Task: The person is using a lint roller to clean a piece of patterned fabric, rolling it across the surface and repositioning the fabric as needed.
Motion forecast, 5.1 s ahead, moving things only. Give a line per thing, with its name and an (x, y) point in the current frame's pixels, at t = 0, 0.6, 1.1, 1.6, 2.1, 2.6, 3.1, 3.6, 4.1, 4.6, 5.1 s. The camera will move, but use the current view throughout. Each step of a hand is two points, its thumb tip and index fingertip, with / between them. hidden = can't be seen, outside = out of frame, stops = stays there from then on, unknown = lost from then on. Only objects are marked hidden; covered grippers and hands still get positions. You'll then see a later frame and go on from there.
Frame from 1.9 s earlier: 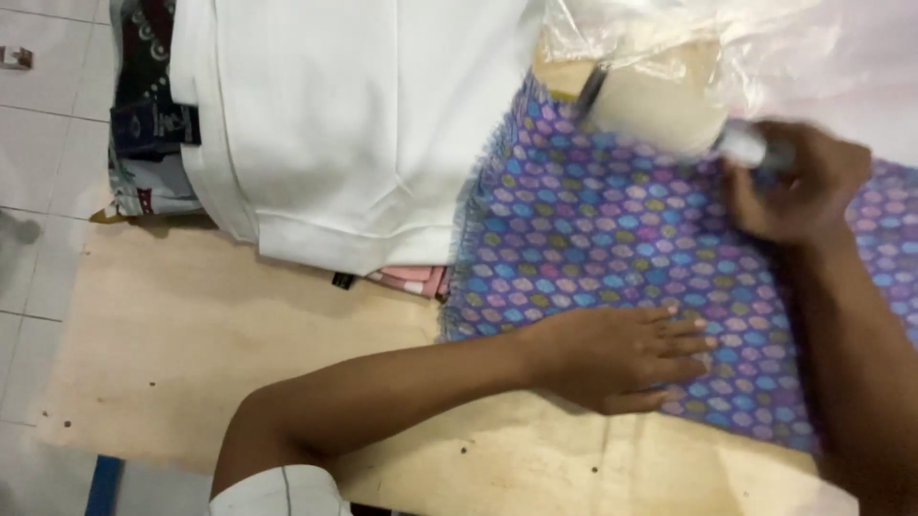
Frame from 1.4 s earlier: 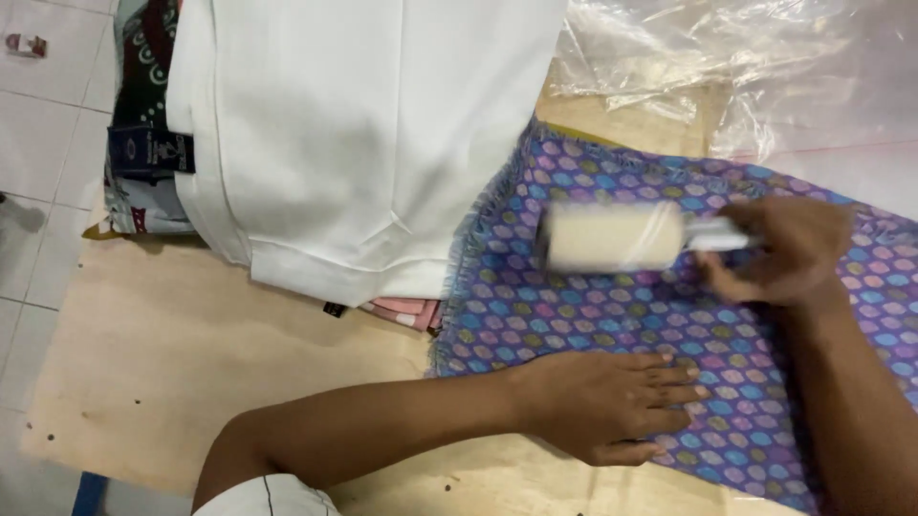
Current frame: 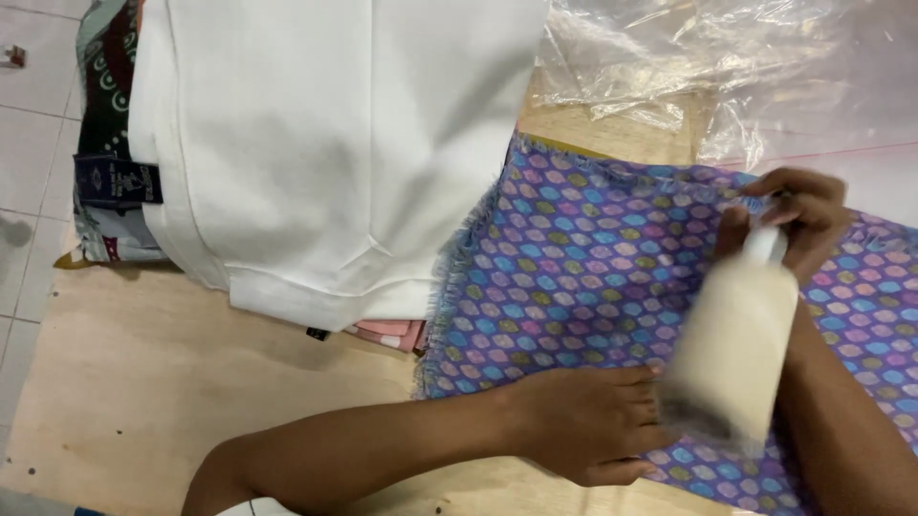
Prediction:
lint roller: (737, 330) (637, 349) (609, 223) (580, 254) (588, 296) (611, 248) (611, 314) (585, 287) (587, 242) (603, 196) (604, 182)
left hand: (651, 474)/(682, 434) (651, 458)/(692, 427) stops
right hand: (730, 195)/(766, 221) (655, 238)/(666, 221) (683, 234)/(693, 219) (651, 264)/(660, 237) (660, 233)/(670, 262) (718, 206)/(715, 256) (705, 226)/(700, 265) (694, 219)/(696, 259) (700, 206)/(693, 246) (720, 186)/(714, 237) (719, 181)/(715, 228)

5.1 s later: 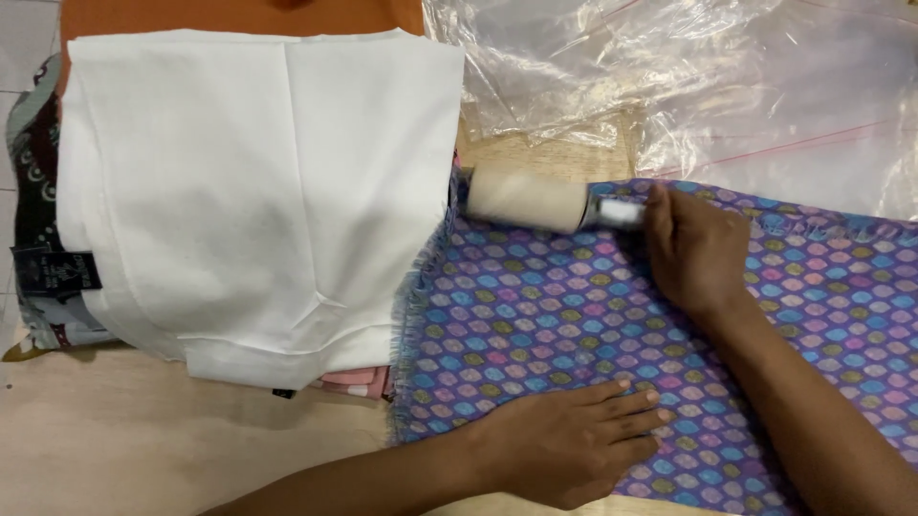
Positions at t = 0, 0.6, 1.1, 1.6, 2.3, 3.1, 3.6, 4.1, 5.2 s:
lint roller: (549, 205) (534, 210) (691, 156) (638, 185) (603, 174) (570, 230) (577, 227) (570, 252) (558, 221)
left hand: (626, 476)/(663, 439) (628, 499)/(666, 460) (626, 509)/(674, 470) (626, 507)/(669, 465) (626, 495)/(670, 455) (626, 486)/(669, 443) (625, 489)/(668, 441) (623, 488)/(669, 445) (618, 491)/(661, 454)
right hand: (654, 194)/(660, 238) (608, 233)/(621, 219) (748, 251)/(772, 218) (698, 251)/(726, 244) (659, 219)/(697, 237) (638, 262)/(661, 244) (641, 260)/(659, 249) (639, 276)/(658, 262) (620, 257)/(639, 215)

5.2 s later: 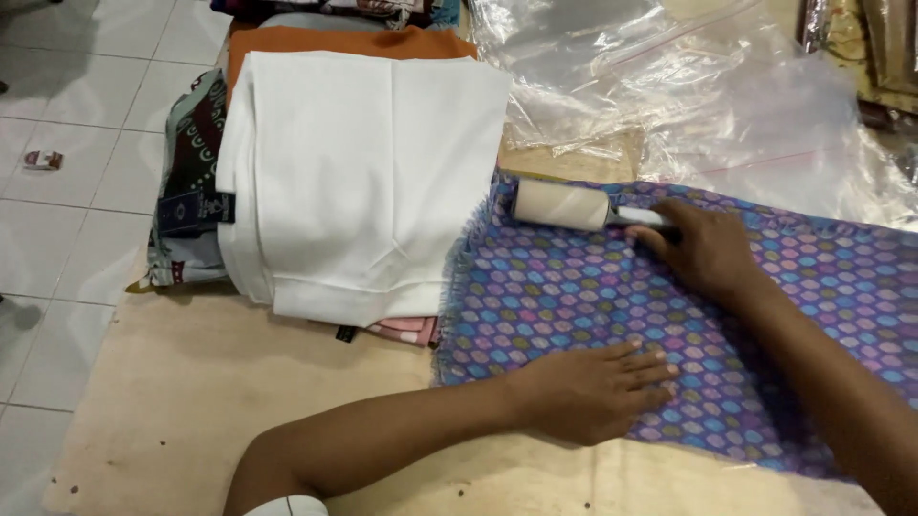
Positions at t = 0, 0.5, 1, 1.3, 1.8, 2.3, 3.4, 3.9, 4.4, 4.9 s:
lint roller: (581, 209) (571, 252) (591, 261) (589, 177) (591, 298) (577, 304) (758, 452) (849, 426) outside (885, 263)
left hand: (639, 417)/(675, 389) (638, 423)/(673, 389) (636, 424)/(673, 392) (635, 428)/(673, 399) (514, 207)/(546, 215) (531, 214)/(518, 205) (576, 355)/(575, 282) (577, 350)/(576, 279) (575, 351)/(574, 280) (582, 345)/(577, 270)
right hand: (633, 235)/(647, 204) (628, 264)/(626, 241) (639, 268)/(648, 263) (633, 204)/(664, 225) (660, 333)/(672, 313) (633, 372)/(654, 368) outside (883, 515)/(911, 489) (909, 415)/outside (886, 343)/(896, 356)

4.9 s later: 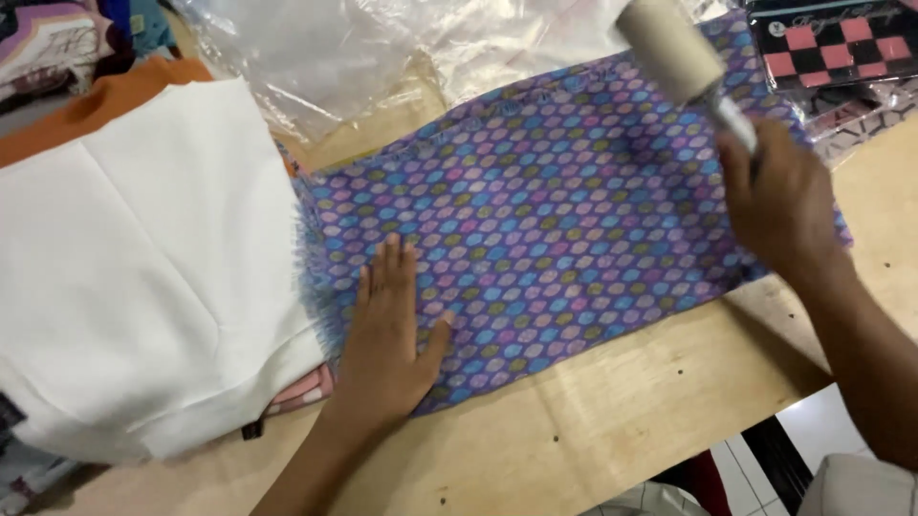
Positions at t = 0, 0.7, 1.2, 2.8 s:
lint roller: (684, 69) (645, 108) (714, 61) hidden
left hand: (449, 310)/(406, 241) (447, 212)/(402, 154) (447, 208)/(403, 150) (513, 157)/(517, 121)
right hand: (716, 146)/(734, 149) (702, 156)/(716, 135) (735, 121)/(751, 112) unknown

